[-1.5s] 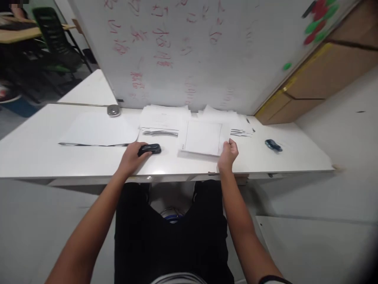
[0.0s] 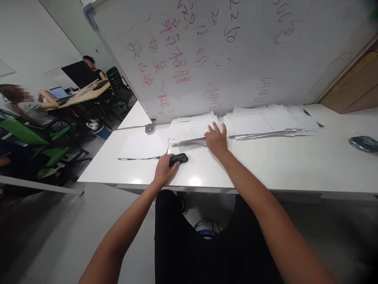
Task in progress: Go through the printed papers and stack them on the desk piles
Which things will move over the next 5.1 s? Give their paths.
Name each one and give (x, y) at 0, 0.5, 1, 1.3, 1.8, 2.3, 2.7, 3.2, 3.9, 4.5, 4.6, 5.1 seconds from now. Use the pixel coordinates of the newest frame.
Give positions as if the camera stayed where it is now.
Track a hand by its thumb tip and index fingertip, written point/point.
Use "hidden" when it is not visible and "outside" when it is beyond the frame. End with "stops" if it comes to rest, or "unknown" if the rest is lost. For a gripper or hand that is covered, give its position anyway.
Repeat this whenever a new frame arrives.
black stapler: (178, 159) (178, 159) (178, 159) (176, 157) (168, 164) (168, 164) (168, 164) (168, 164) (168, 164) (178, 165) (178, 167) (177, 169)
plain white paper set: (193, 129) (192, 129) (193, 129) (191, 121) (203, 193) (197, 179) (196, 173) (201, 172) (238, 186) (219, 190) (212, 192) (199, 188)
left hand: (178, 163)/(176, 157) (178, 163)/(176, 157) (178, 163)/(176, 157) (177, 161)/(174, 155) (175, 173)/(188, 168) (190, 182)/(189, 172) (196, 174)/(195, 167) (198, 176)/(197, 168) (200, 182)/(197, 169) (179, 167)/(178, 160) (180, 169)/(179, 161) (180, 154)/(179, 149)
right hand: (207, 136)/(204, 138) (200, 140)/(199, 143) (200, 140)/(199, 142) (210, 129)/(208, 129) (228, 188)/(227, 192) (224, 182)/(230, 168) (216, 180)/(222, 169) (216, 178)/(219, 171) (258, 206)/(257, 198) (247, 203)/(244, 194) (238, 198)/(235, 190) (222, 192)/(219, 185)

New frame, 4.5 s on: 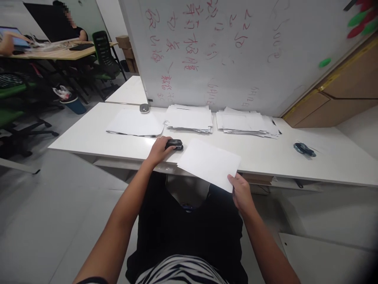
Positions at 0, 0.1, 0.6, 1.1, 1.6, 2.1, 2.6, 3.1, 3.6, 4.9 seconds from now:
plain white paper set: (210, 163) (204, 164) (193, 162) (195, 163) (194, 166) (225, 155) (219, 156) (231, 136) (241, 120) (241, 120)
left hand: (174, 146)/(173, 140) (174, 148)/(174, 141) (178, 132)/(177, 128) (187, 137)/(188, 134) (175, 134)/(176, 134) (172, 138)/(170, 146) stops
right hand: (228, 174)/(225, 171) (222, 171)/(219, 168) (210, 167)/(207, 164) (209, 167)/(207, 166) (209, 170)/(207, 170) (246, 167)/(243, 166) (239, 164)/(237, 162) unknown

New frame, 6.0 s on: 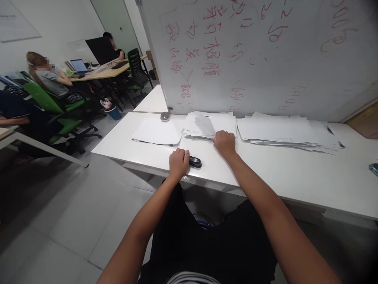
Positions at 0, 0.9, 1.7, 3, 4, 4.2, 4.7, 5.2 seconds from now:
plain white paper set: (211, 125) (222, 173) (226, 192) (224, 164) (234, 188) (229, 184) (221, 180) (225, 177)
left hand: (187, 151)/(186, 158) (178, 161)/(181, 159) (206, 192)/(209, 192) (205, 170)/(201, 159) (192, 162)/(191, 154) stops
right hand: (219, 137)/(216, 137) (237, 192)/(229, 187) (248, 204)/(260, 196) (239, 174)/(242, 166) (259, 202)/(255, 201) (257, 198)/(252, 195) (247, 193)/(244, 191) (252, 195)/(250, 192)

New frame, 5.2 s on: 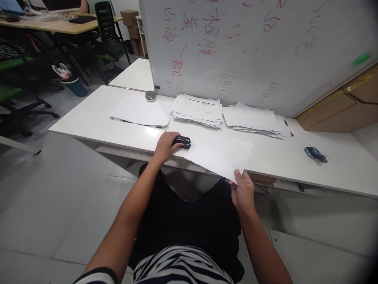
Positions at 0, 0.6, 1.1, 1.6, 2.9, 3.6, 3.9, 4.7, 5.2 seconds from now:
plain white paper set: (215, 155) (199, 156) (198, 159) (197, 158) (226, 155) (253, 117) (253, 117) (260, 118) (263, 120)
left hand: (182, 143)/(181, 137) (183, 145)/(181, 137) (195, 114)/(189, 128) (199, 127)/(192, 138) (177, 138)/(173, 134) stops
right hand: (236, 170)/(233, 168) (217, 165)/(213, 163) (217, 167)/(212, 170) (212, 167)/(208, 167) (245, 167)/(244, 168) (247, 118)/(259, 107) (227, 120)/(228, 116) (233, 121)/(235, 119) (236, 121)/(240, 117)

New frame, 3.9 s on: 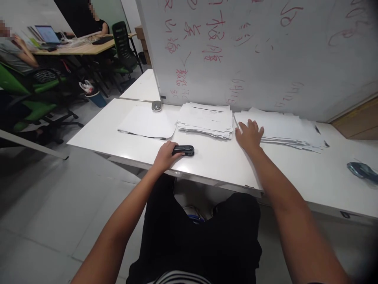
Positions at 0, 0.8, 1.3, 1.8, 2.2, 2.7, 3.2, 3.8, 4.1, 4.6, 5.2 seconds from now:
plain white paper set: (273, 127) (280, 126) (284, 128) stops
left hand: (183, 153)/(178, 147) (182, 152)/(178, 147) (181, 152)/(178, 146) (182, 153)/(178, 147) (182, 153)/(178, 147) (182, 152)/(178, 146) (182, 152)/(178, 147) (181, 127)/(181, 126) (183, 124)/(186, 122) (184, 122)/(185, 123) (188, 121)/(187, 122)
right hand: (238, 129)/(239, 123) (245, 130)/(248, 126) (249, 129)/(254, 124) (205, 127)/(208, 121) (213, 125)/(212, 118) (210, 127)/(217, 121) (213, 124)/(216, 122) stops

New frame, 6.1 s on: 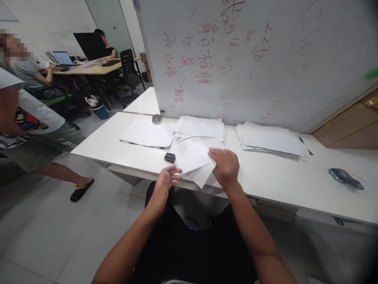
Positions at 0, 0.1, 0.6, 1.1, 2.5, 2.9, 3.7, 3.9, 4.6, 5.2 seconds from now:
printed paper set with black stripe: (197, 158) (201, 176) (217, 210) (228, 164) (220, 161) (219, 163) (216, 182) (213, 183) (194, 182) (193, 185)
left hand: (169, 171)/(177, 167) (173, 183)/(184, 180) (208, 200)/(210, 197) (212, 167)/(211, 163) (207, 164)/(205, 159) (206, 164)/(204, 160) (178, 162)/(177, 154) (178, 162)/(177, 156) (177, 153)/(179, 150) (193, 152)/(192, 149)
right hand: (214, 160)/(204, 155) (218, 186)/(207, 179) (238, 222)/(228, 213) (245, 179)/(278, 157) (232, 164)/(234, 159) (235, 163)/(235, 160) (239, 197)/(238, 190) (234, 197)/(234, 192) (214, 193)/(213, 187) (208, 196)/(206, 192)

